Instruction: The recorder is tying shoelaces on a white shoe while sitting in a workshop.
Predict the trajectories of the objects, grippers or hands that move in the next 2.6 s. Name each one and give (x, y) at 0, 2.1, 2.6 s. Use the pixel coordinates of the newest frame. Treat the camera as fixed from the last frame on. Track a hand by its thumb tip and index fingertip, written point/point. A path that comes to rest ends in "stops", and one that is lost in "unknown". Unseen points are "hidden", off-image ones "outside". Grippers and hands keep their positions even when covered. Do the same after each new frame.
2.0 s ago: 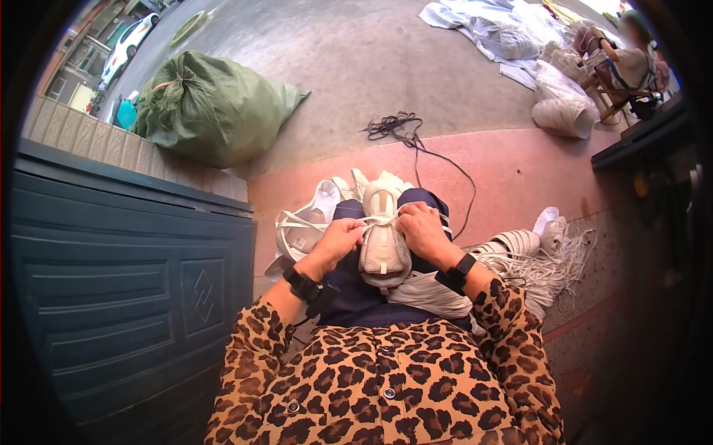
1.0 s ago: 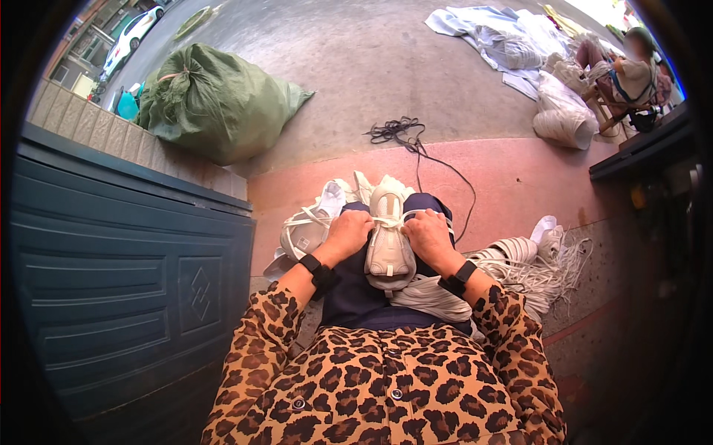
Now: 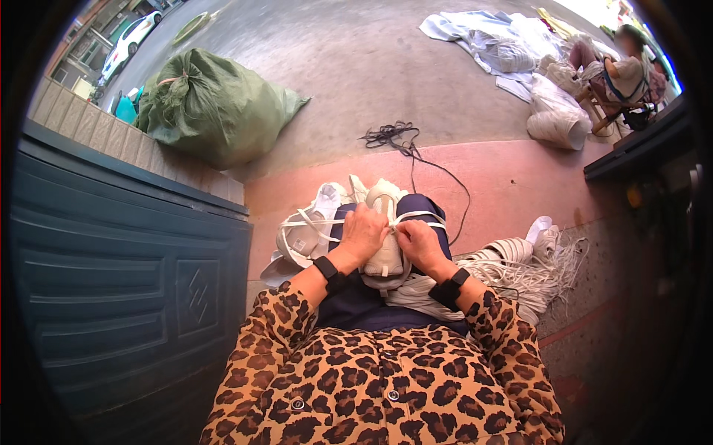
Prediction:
flat white shoelace: (393, 225) (500, 226) (401, 232)
left hand: (383, 227)/(381, 225) (371, 201)/(366, 201) (372, 236)/(368, 234)
right hand: (400, 233)/(399, 233) (683, 212)/(681, 209) (410, 230)/(412, 223)

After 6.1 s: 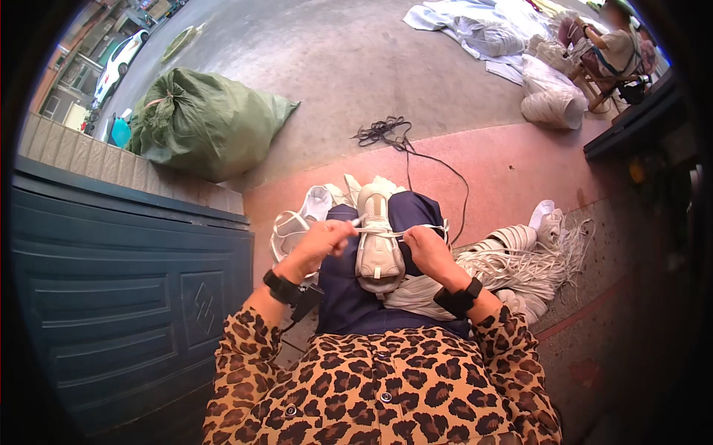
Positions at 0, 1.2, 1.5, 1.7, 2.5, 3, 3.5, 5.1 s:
flat white shoelace: (381, 233) (375, 230) (377, 229) (377, 230) (419, 219) (412, 220) (419, 231) (375, 238)
left hand: (350, 226)/(354, 237) (358, 233)/(354, 235) (365, 236)/(360, 235) (365, 241)/(358, 234) (399, 221)/(404, 199) (398, 202)/(392, 191) (357, 224)/(360, 211) (234, 144)/(231, 161)
right hand: (406, 239)/(407, 242) (401, 237)/(399, 237) (398, 234)/(398, 231) (393, 244)/(402, 236) (394, 241)/(396, 237) (435, 205)/(432, 199) (591, 144)/(576, 142) unknown

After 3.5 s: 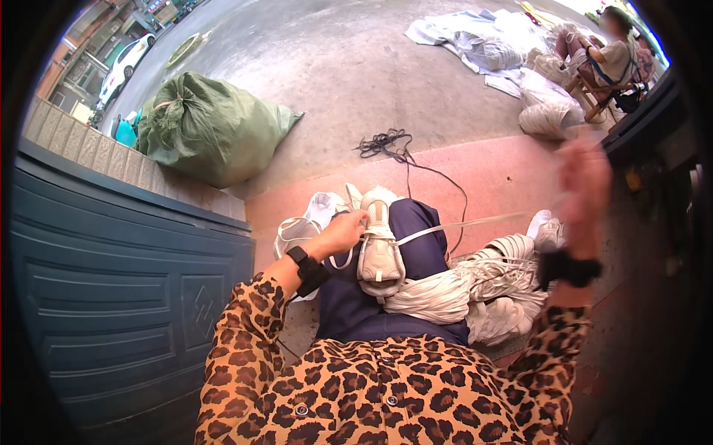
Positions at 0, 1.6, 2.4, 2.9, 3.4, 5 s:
flat white shoelace: (423, 231) (382, 233) (383, 239) (382, 237) (383, 236) (445, 227)
left hand: (362, 228)/(365, 216) (249, 143)/(245, 159) (365, 240)/(371, 243) (359, 249)/(359, 250) (368, 246)/(361, 243) (376, 226)/(378, 225)
right hand: (584, 147)/(570, 147) (659, 94)/(655, 89) (407, 241)/(408, 243) (402, 242)/(408, 242) (402, 243)/(407, 243) (664, 99)/(656, 102)

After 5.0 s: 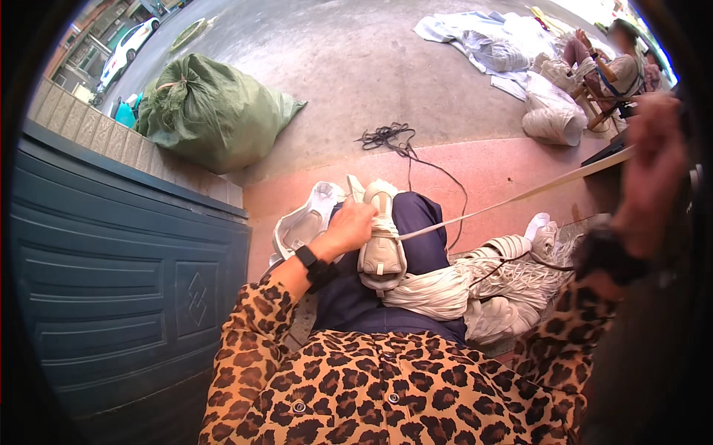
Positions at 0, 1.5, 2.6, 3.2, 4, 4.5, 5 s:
flat white shoelace: (446, 222) (424, 231) (367, 235) (378, 235) stops
left hand: (372, 221)/(373, 220) (375, 222)/(372, 225) (334, 223)/(341, 219) (370, 247)/(369, 245) (372, 244)/(374, 242) (369, 248)/(369, 242) (367, 239)/(363, 237)

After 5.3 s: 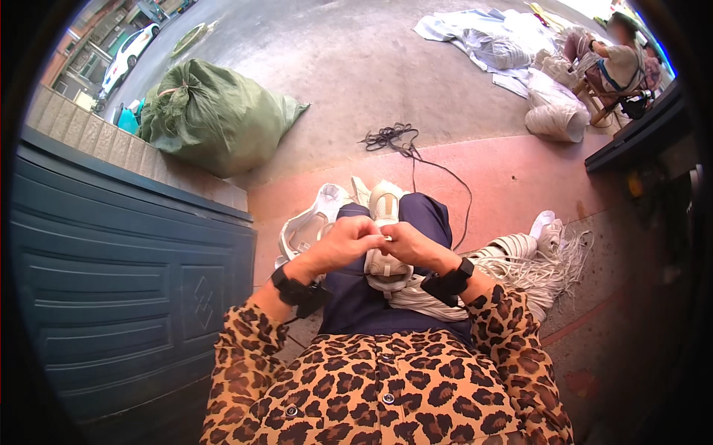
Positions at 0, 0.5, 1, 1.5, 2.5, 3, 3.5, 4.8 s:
flat white shoelace: (384, 226) (389, 235) (387, 233) (382, 230) (387, 229) (387, 239) (388, 240) (385, 234)
left hand: (375, 235)/(375, 236) (372, 246)/(374, 246) (378, 235)/(372, 235) (379, 238)/(373, 237) (390, 239)/(383, 244) (316, 206)/(319, 210) (224, 197)/(225, 200) (366, 236)/(368, 235)
right hand: (380, 247)/(382, 242) (406, 225)/(403, 226) (397, 232)/(395, 232) (389, 235)/(387, 234) (400, 246)/(400, 232) (474, 240)/(471, 236) (536, 236)/(537, 230) (403, 237)/(413, 241)

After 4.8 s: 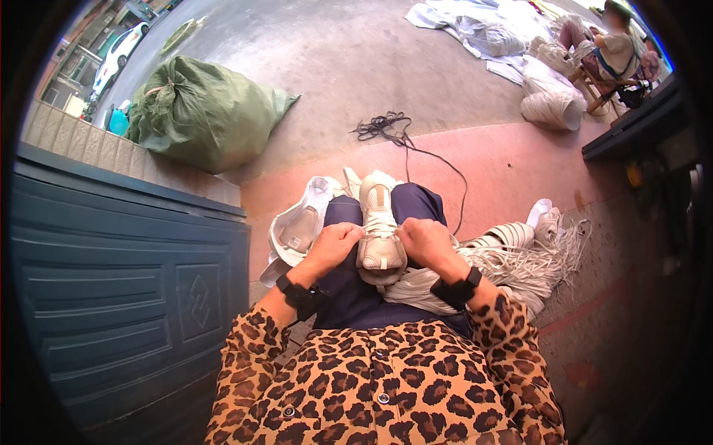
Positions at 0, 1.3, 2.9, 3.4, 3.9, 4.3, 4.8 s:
white sneaker upper with tan stripe: (380, 236) (383, 236) (386, 241) (379, 236) (380, 238) (378, 232) (380, 219)
flat white shoelace: (380, 227) (383, 229) (431, 215) (400, 206) (441, 232) (387, 227) (383, 225)
left hand: (360, 229)/(362, 228) (366, 249)/(358, 237) (415, 220)/(413, 201) (411, 196)/(405, 178) (391, 209)/(395, 195) (361, 229)/(362, 222) (354, 232)/(357, 228)
right hand: (398, 230)/(409, 233) (410, 235)/(412, 237) (404, 246)/(404, 240) (400, 238)/(398, 234) (664, 164)/(656, 157) (381, 261)/(386, 261) (371, 244)/(373, 242)

